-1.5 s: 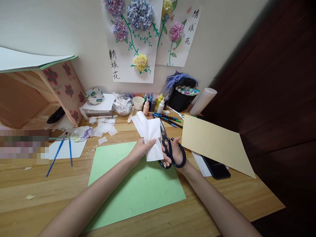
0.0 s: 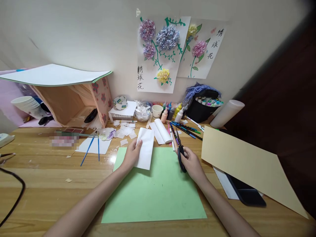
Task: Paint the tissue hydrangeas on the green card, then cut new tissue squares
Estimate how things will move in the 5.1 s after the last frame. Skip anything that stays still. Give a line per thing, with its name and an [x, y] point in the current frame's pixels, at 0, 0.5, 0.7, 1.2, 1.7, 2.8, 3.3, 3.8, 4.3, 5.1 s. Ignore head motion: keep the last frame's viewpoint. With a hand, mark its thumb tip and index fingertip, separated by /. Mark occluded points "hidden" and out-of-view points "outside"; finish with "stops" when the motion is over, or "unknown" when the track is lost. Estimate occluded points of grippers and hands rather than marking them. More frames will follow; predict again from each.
black-handled scissors: [180, 148] [186, 149] [189, 148] [186, 150] [196, 146] [197, 147] [191, 150] [177, 158] [171, 163] [171, 163]
white tissue sheet: [145, 149] [167, 145] [170, 141] [165, 134] [170, 147] [168, 139] [175, 149] [159, 128] [162, 133] [162, 133]
left hand: [144, 140]/[146, 141] [163, 136]/[164, 143] [164, 132]/[164, 139] [160, 123]/[161, 130] [172, 139]/[171, 146] [164, 129]/[163, 129] [173, 140]/[171, 145] [152, 118]/[155, 125] [155, 123]/[156, 131] [155, 123]/[156, 131]
right hand: [175, 151]/[178, 154] [173, 152]/[179, 153] [183, 147]/[182, 151] [179, 148]/[177, 153] [182, 146]/[185, 147] [186, 145]/[189, 147] [177, 151]/[183, 151] [184, 153]/[167, 166] [178, 159]/[166, 170] [176, 161]/[166, 170]

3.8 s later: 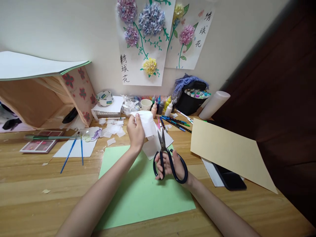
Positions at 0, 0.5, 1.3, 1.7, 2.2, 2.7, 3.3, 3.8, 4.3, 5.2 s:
black-handled scissors: [166, 155] [160, 160] [159, 160] [160, 161] [161, 160] [163, 158] stops
white tissue sheet: [146, 125] [150, 130] [151, 130] [151, 130] [153, 129] [155, 130] [156, 130] [156, 129] [160, 132] [157, 132]
left hand: [138, 114]/[142, 121] [143, 120]/[144, 128] [143, 120]/[144, 129] [141, 118]/[144, 127] [145, 117]/[147, 125] [148, 121]/[151, 129] [150, 123]/[153, 131] [152, 123]/[153, 132] [155, 125]/[156, 135] [153, 123]/[155, 131]
right hand: [172, 150]/[156, 164] [166, 156]/[155, 168] [164, 159]/[155, 168] [160, 159]/[156, 166] [162, 158]/[157, 166] [166, 156]/[158, 165] [167, 155]/[158, 164] stops

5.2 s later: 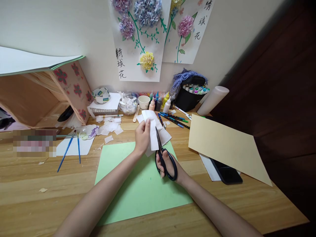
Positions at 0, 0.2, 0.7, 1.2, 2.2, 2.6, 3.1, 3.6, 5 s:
white tissue sheet: [155, 129] [156, 130] [157, 130] [157, 130] [156, 130] [158, 132] [160, 132] [161, 132] [163, 134]
left hand: [151, 120]/[152, 128] [151, 121]/[153, 128] [152, 122]/[154, 129] [153, 122]/[154, 131] [150, 121]/[152, 128] [153, 123]/[154, 132] [155, 123]/[156, 132] [155, 124]/[157, 132] [159, 126]/[156, 136]
right hand: [164, 150]/[157, 160] [163, 150]/[156, 160] [164, 149]/[157, 159] [163, 150]/[157, 158] [160, 151]/[157, 159] [161, 151]/[157, 161] [163, 150]/[158, 159] [162, 149]/[158, 158] [165, 148]/[158, 154]

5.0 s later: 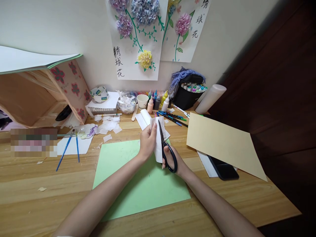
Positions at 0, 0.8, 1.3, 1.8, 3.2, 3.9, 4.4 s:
black-handled scissors: [164, 146] [166, 144] [166, 143] [167, 143] [196, 132] [180, 136] [164, 151]
white tissue sheet: [161, 132] [162, 132] [162, 132] [166, 129] [158, 137] [156, 139] [146, 118]
long white tissue strip: [158, 144] [159, 143] [159, 143] [160, 143] [149, 127] [118, 139] [118, 139]
left hand: [157, 124]/[154, 134] [158, 125]/[155, 135] [158, 124]/[156, 135] [159, 124]/[157, 135] [150, 125]/[147, 128] [155, 135]/[149, 138] [139, 110]/[141, 116]
right hand: [163, 146]/[157, 152] [166, 145]/[161, 150] [167, 144]/[162, 150] [164, 143]/[161, 148] [207, 128]/[188, 137] [186, 131]/[174, 141] [173, 146]/[156, 159]

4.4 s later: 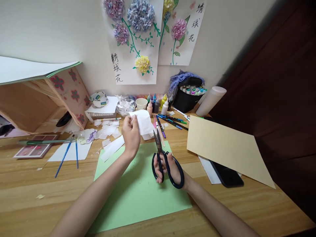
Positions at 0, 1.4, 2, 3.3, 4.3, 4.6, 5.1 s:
black-handled scissors: [162, 157] [156, 161] [157, 160] [158, 159] [157, 158] [159, 157] [159, 156]
white tissue sheet: [144, 123] [147, 129] [150, 131] [151, 132] [150, 132] [152, 133] [153, 133]
left hand: [136, 115]/[139, 121] [140, 121]/[141, 129] [142, 123]/[142, 131] [143, 122]/[145, 130] [144, 125]/[146, 132] [147, 127]/[149, 133] [148, 129]/[150, 136]
right hand: [171, 152]/[155, 166] [156, 161]/[152, 167] [161, 160]/[153, 168] [154, 158]/[155, 165] [155, 156]/[154, 164] [161, 156]/[154, 165] [160, 154]/[155, 163]

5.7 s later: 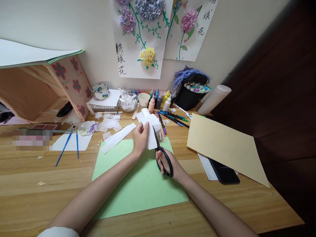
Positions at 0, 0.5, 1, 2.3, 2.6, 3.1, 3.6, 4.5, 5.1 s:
black-handled scissors: [160, 151] [160, 152] [160, 152] [161, 151] [161, 150] [162, 149] [163, 149] [167, 145] [168, 140]
white tissue sheet: [154, 130] [153, 131] [153, 131] [155, 135] [156, 135] [156, 137] [157, 138] [158, 141] [156, 134]
left hand: [149, 122]/[149, 129] [150, 123]/[150, 131] [150, 123]/[150, 131] [152, 125]/[153, 133] [152, 125]/[153, 134] [154, 127]/[155, 136] [155, 128]/[156, 138] [158, 130]/[158, 139] [159, 122]/[157, 129]
right hand: [157, 149]/[156, 158] [163, 147]/[154, 160] [157, 149]/[155, 159] [159, 150]/[155, 158] [159, 150]/[155, 157] [160, 148]/[157, 157] [161, 147]/[157, 155] [170, 145]/[162, 152] [174, 147]/[160, 147]

